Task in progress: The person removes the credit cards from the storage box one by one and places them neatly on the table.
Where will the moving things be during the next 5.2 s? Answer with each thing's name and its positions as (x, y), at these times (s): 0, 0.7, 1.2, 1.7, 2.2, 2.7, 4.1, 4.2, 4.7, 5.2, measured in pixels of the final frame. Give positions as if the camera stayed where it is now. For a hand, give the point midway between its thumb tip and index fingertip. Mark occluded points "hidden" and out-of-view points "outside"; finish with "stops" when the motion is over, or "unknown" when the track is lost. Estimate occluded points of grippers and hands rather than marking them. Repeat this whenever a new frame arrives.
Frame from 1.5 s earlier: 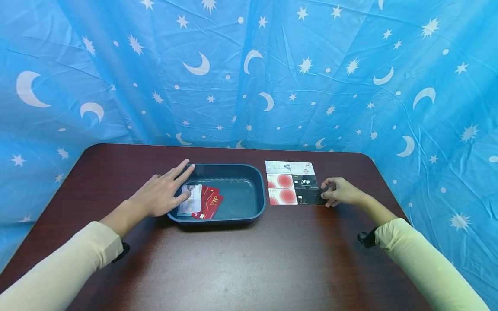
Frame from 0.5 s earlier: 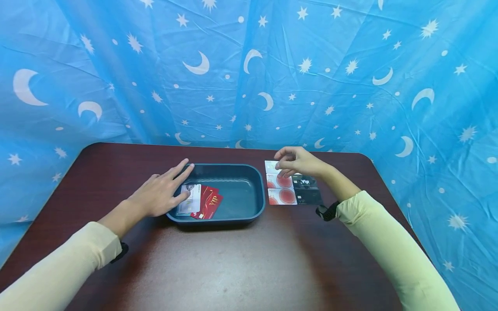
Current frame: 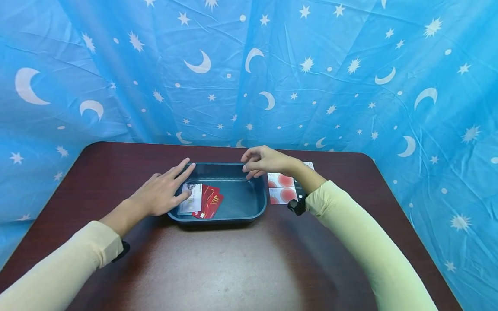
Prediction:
red VIP card: (208, 202) (208, 202) (208, 202) (206, 203) (204, 204) (202, 204) (196, 205) (196, 205) (195, 203) (208, 201)
right hand: (237, 166) (215, 177) (206, 186) (201, 187) (197, 188) (193, 188) (191, 188) (191, 190) (191, 191) (200, 189)

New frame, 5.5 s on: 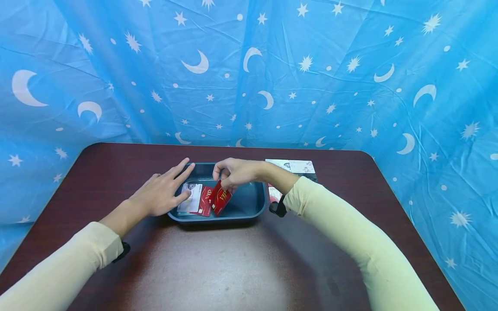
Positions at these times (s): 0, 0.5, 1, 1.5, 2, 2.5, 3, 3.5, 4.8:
red VIP card: (222, 197) (244, 186) (274, 183) (292, 192) (290, 206) (289, 210) stops
right hand: (212, 185) (244, 174) (279, 173) (297, 183) (295, 197) (295, 203) (293, 206) stops

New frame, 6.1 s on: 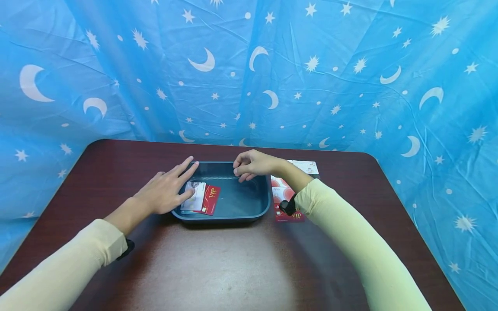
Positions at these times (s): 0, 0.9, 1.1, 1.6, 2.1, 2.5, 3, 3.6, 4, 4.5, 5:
white patterned card: (194, 196) (194, 196) (194, 196) (194, 197) (194, 197) (193, 199) (195, 203) (198, 204) (198, 204) (203, 201) (222, 195)
right hand: (229, 170) (205, 180) (203, 183) (198, 189) (193, 182) (192, 184) (192, 187) (192, 189) (191, 191) (201, 189) (221, 184)

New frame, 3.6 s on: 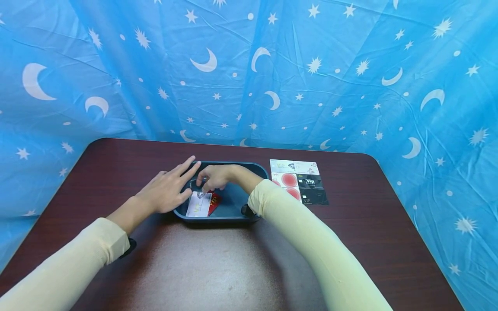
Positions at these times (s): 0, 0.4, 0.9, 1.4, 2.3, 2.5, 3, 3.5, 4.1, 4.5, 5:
white patterned card: (199, 204) (200, 204) (205, 201) (224, 195) (293, 188) (310, 186) (326, 199) (329, 210) (324, 212) stops
right hand: (193, 189) (192, 191) (203, 190) (222, 184) (295, 176) (314, 176) (332, 192) (334, 204) (328, 208) stops

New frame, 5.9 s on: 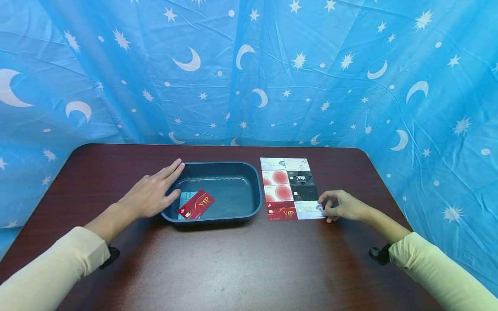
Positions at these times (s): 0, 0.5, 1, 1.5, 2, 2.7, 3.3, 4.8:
right hand: (315, 209) (315, 207) (308, 188) (266, 167) (228, 177) (207, 186) (196, 187) (184, 190)

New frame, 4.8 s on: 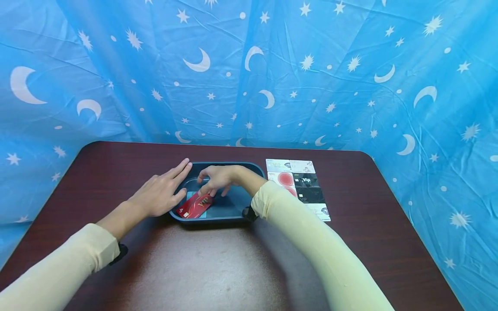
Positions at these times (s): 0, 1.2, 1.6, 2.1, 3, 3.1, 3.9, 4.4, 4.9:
red VIP card: (195, 205) (200, 204) (202, 203) (220, 194) (279, 210) (286, 213) (294, 231) stops
right hand: (191, 189) (202, 198) (204, 197) (224, 189) (284, 205) (291, 209) (299, 228) stops

